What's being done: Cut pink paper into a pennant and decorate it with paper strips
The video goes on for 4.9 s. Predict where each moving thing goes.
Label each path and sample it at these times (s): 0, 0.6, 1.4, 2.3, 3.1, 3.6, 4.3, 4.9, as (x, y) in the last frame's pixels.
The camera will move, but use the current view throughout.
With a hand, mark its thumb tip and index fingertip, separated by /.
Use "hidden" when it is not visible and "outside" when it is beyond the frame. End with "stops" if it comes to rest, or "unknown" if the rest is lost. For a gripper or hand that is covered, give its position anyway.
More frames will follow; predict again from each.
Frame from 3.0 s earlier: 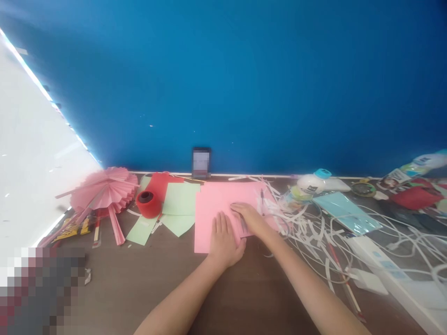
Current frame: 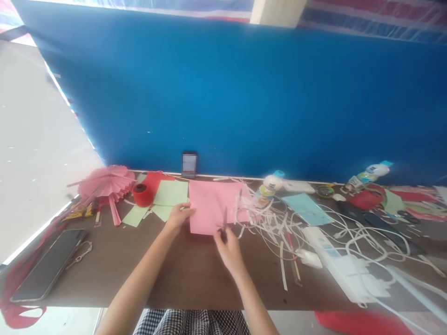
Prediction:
creased pink paper sheet: (207, 207) (193, 206) (203, 208) (211, 205) (211, 205) (209, 203) (204, 200) (205, 199)
black-handled scissors: (224, 230) (204, 230) (241, 241) (240, 248) (232, 248) (218, 225) (214, 222) (215, 222)
left hand: (196, 208)/(191, 207) (193, 206)/(186, 219) (177, 214)/(179, 212) (213, 231)/(214, 225) (205, 229)/(210, 227) (201, 222)/(207, 217) (197, 221)/(204, 217) (196, 221)/(204, 218)
right hand: (215, 230)/(216, 225) (203, 230)/(203, 233) (247, 246)/(240, 239) (239, 242)/(234, 248) (233, 240)/(227, 258) (221, 219)/(213, 230) (219, 217)/(207, 225) (218, 218)/(207, 226)

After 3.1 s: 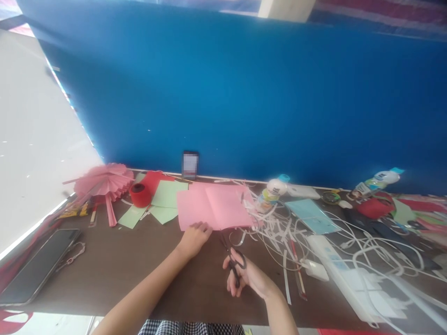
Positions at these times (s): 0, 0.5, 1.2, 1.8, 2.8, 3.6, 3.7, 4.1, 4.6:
creased pink paper sheet: (212, 207) (209, 205) (204, 202) (205, 202) (212, 199) (210, 201) (210, 201) (209, 199) (204, 204)
black-handled scissors: (232, 256) (218, 230) (214, 226) (215, 226) (223, 217) (219, 223) (220, 223) (219, 222) (216, 226)
left hand: (204, 234)/(210, 231) (200, 226)/(207, 221) (196, 224)/(203, 220) (195, 224)/(203, 221) (187, 226)/(191, 233) (185, 208)/(177, 195) (185, 207)/(176, 195) (184, 208)/(176, 196) (181, 202)/(182, 202)
right hand: (233, 247)/(226, 266) (221, 224)/(212, 235) (219, 221)/(206, 229) (218, 222)/(207, 230) (228, 214)/(215, 221) (221, 221)/(212, 226) (221, 221)/(212, 225) (221, 221)/(214, 225) (217, 226)/(211, 230)

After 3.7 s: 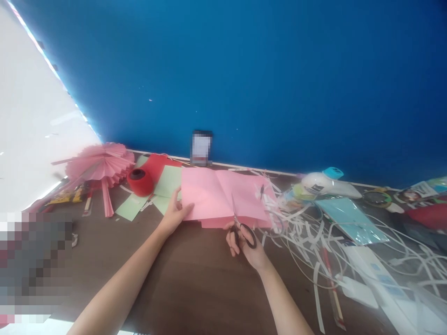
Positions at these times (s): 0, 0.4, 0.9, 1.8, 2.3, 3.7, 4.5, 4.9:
creased pink paper sheet: (225, 195) (223, 194) (216, 198) stops
black-handled scissors: (237, 226) (237, 225) (232, 229) (237, 227) (238, 227) (232, 228) (228, 232) (228, 232)
left hand: (193, 202)/(183, 185) (192, 203)/(182, 186) (188, 195)/(190, 193) (187, 198)/(185, 186) (188, 198)/(184, 186) (188, 199)/(173, 183) (191, 201)/(187, 187) (190, 200)/(185, 186)
right hand: (240, 224)/(227, 227) (240, 224)/(229, 227) (234, 229)/(225, 233) (246, 226)/(229, 233) (247, 226)/(232, 233) (229, 230)/(232, 227) (232, 227)/(227, 240) (232, 226)/(222, 237)

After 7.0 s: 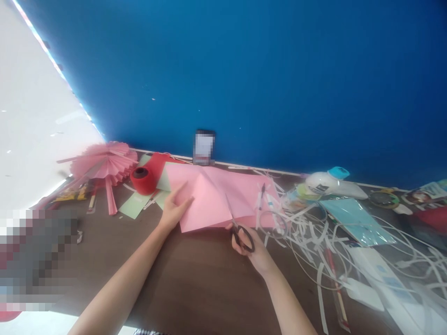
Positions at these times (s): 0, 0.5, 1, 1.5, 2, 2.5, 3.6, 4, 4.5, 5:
creased pink paper sheet: (217, 195) (217, 196) (217, 196) (217, 196) (218, 196) (218, 196) (218, 197) (219, 199) (220, 202) (216, 205)
left hand: (192, 197)/(185, 182) (191, 197)/(185, 181) (191, 196)/(184, 181) (191, 196)/(185, 181) (191, 196)/(185, 181) (191, 197)/(185, 182) (193, 198)/(188, 183) (195, 201)/(192, 186) (190, 196)/(195, 189) (188, 196)/(180, 187)
right hand: (239, 227)/(229, 230) (237, 227)/(229, 229) (237, 226)/(228, 229) (236, 227)/(228, 229) (234, 227)/(229, 231) (235, 227)/(230, 231) (237, 225)/(230, 231) (232, 231)/(234, 236) (236, 224)/(232, 241) (230, 229)/(231, 246)

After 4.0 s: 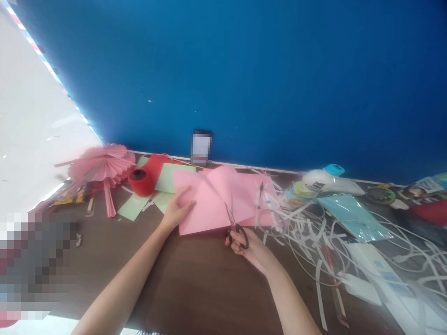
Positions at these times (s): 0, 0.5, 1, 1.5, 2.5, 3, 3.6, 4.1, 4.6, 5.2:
left hand: (194, 201)/(190, 187) (188, 196)/(193, 189) (187, 197)/(178, 188) (184, 201)/(182, 188) (188, 197)/(186, 196) stops
right hand: (230, 230)/(233, 235) (234, 224)/(231, 241) (229, 228)/(230, 245) (227, 231)/(231, 246) (234, 226)/(230, 238) (237, 227)/(236, 235) stops

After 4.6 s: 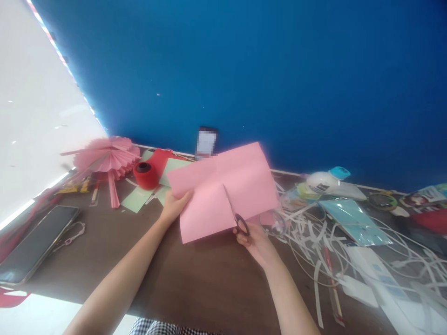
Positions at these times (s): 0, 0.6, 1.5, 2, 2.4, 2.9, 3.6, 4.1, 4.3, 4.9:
creased pink paper sheet: (225, 190) (225, 189) (224, 190) (224, 190) (224, 191) (226, 194) (227, 195) (227, 195) (228, 194) (229, 198)
left hand: (191, 192)/(189, 188) (191, 191)/(190, 189) (191, 192)/(191, 190) (192, 192)/(191, 190) (192, 192)/(191, 190) (193, 194)/(192, 192) (194, 194)/(193, 193) stops

